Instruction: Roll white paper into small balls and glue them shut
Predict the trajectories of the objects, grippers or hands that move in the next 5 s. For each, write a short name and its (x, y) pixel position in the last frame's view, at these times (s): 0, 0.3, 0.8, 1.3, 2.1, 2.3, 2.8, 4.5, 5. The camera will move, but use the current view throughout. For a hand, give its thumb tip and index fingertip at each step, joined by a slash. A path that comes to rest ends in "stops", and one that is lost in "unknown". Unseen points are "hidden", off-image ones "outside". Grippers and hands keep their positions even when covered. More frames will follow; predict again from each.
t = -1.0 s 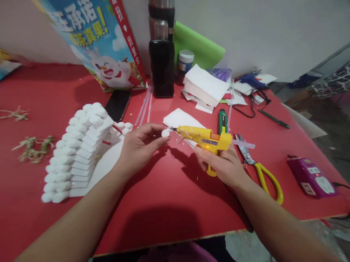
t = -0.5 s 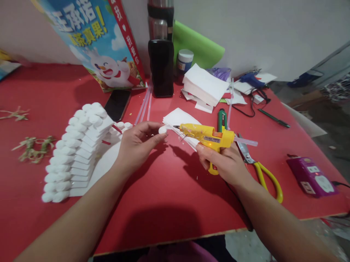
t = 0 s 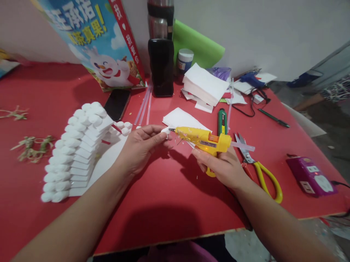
yellow hot glue gun: (205, 140) (207, 139) (204, 141) (205, 141) (209, 138) (209, 139) (207, 141) (251, 137) (279, 133)
left hand: (170, 134)/(168, 131) (169, 134)/(168, 131) (168, 133)/(167, 131) (169, 133)/(168, 133) (166, 132)/(163, 135) (167, 133)/(165, 135) (166, 133)/(165, 134) (165, 134)/(164, 135) (171, 140)/(170, 139)
right hand: (191, 151)/(204, 167) (192, 149)/(204, 166) (190, 151)/(204, 168) (191, 151)/(205, 168) (193, 149)/(206, 168) (193, 151)/(205, 169) (191, 152)/(203, 169) (228, 143)/(236, 159) (262, 136)/(263, 143)

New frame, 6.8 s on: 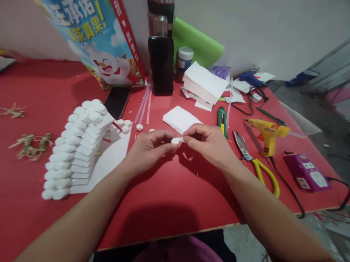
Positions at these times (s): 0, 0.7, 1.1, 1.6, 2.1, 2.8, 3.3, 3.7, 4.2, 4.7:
small white paper ball: (176, 141) (175, 140) (175, 140) (173, 138) (170, 135) (168, 131) (170, 134) (167, 133) (167, 133) (161, 127)
left hand: (180, 146)/(180, 144) (182, 143)/(179, 142) (182, 142)/(178, 142) (180, 138)/(176, 139) (178, 135)/(172, 135) (174, 133)/(170, 133) (177, 137)/(172, 132) (178, 137)/(166, 133) (176, 137)/(164, 133) (164, 126)/(157, 133)
right hand: (184, 139)/(184, 142) (183, 140)/(183, 145) (184, 140)/(182, 146) (185, 141)/(177, 141) (183, 143)/(173, 139) (182, 143)/(170, 135) (181, 144)/(170, 137) (179, 147)/(166, 135) (179, 148)/(164, 133) (184, 146)/(169, 133)

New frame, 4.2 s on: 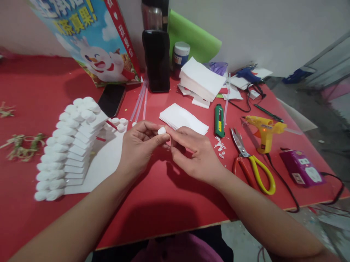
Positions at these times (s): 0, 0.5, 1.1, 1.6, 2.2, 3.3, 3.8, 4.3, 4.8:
small white paper ball: (162, 131) (156, 125) (169, 138) (169, 142) (169, 139) (172, 136) (172, 138) (172, 137) (176, 142)
left hand: (172, 135)/(160, 132) (159, 124)/(152, 131) (171, 141)/(173, 133) (175, 145)/(174, 139) (177, 148)/(170, 138) (177, 141)/(174, 134) (177, 143)/(173, 136) (174, 141)/(173, 133) (178, 145)/(174, 138)
right hand: (175, 147)/(159, 132) (179, 144)/(163, 132) (176, 130)/(181, 145) (170, 140)/(181, 150) (177, 137)/(178, 146) (185, 121)/(183, 137) (177, 139)/(179, 141) (204, 136)/(211, 143) (248, 170)/(251, 155)

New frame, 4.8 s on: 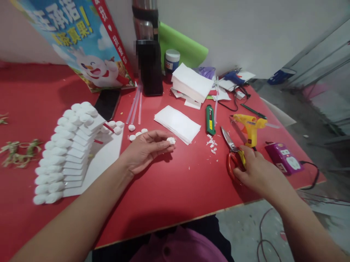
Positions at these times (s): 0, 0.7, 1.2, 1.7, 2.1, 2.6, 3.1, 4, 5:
scissors with red and yellow handles: (235, 154) (208, 155) (189, 150) (190, 151) (193, 153) (192, 152) (192, 152) (194, 155) (236, 149)
right hand: (239, 164)/(241, 151) (196, 171)/(205, 145) (180, 165)/(188, 141) (180, 163)/(187, 144) (185, 163)/(191, 146) (180, 168)/(189, 145) (181, 166)/(189, 146) (189, 163)/(192, 148) (234, 152)/(241, 149)

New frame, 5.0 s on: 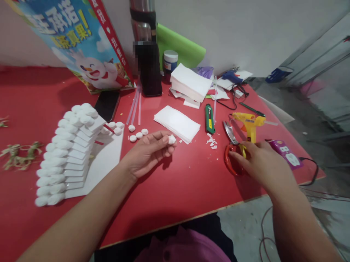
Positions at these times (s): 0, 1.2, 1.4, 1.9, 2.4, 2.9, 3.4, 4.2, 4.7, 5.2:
small white paper ball: (172, 140) (170, 135) (170, 137) (170, 136) (167, 137) (169, 139) (139, 116) (149, 131) stops
left hand: (174, 139)/(174, 140) (173, 137)/(170, 138) (174, 138)/(171, 140) (171, 136)/(172, 133) (170, 132)/(169, 142) (172, 139)/(170, 147) (144, 121)/(138, 119) (154, 135)/(156, 131) (147, 134)/(158, 137) (153, 131)/(158, 128)
right hand: (233, 150)/(240, 147) (168, 138)/(173, 138) (166, 139)/(174, 141) (170, 133)/(177, 140) (171, 140)/(165, 137) (171, 143)/(166, 141) (189, 128)/(182, 121) (182, 143)/(176, 147) (190, 162)/(187, 146) (195, 146)/(195, 136)

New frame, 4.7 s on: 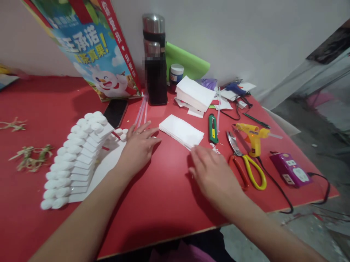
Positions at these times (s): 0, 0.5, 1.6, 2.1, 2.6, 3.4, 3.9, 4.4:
white tissue sheet: hidden hidden (173, 139) (142, 133) (37, 128) (26, 140) (55, 150) (149, 142)
left hand: (151, 141)/(161, 145) (157, 139)/(163, 136) (158, 132)/(152, 118) unknown
right hand: (192, 171)/(190, 155) (199, 156)/(198, 145) (181, 135)/(184, 139) (173, 130)/(163, 140) (113, 221)/(122, 170) (112, 209)/(128, 162) (200, 181)/(213, 149) (201, 203)/(195, 165)

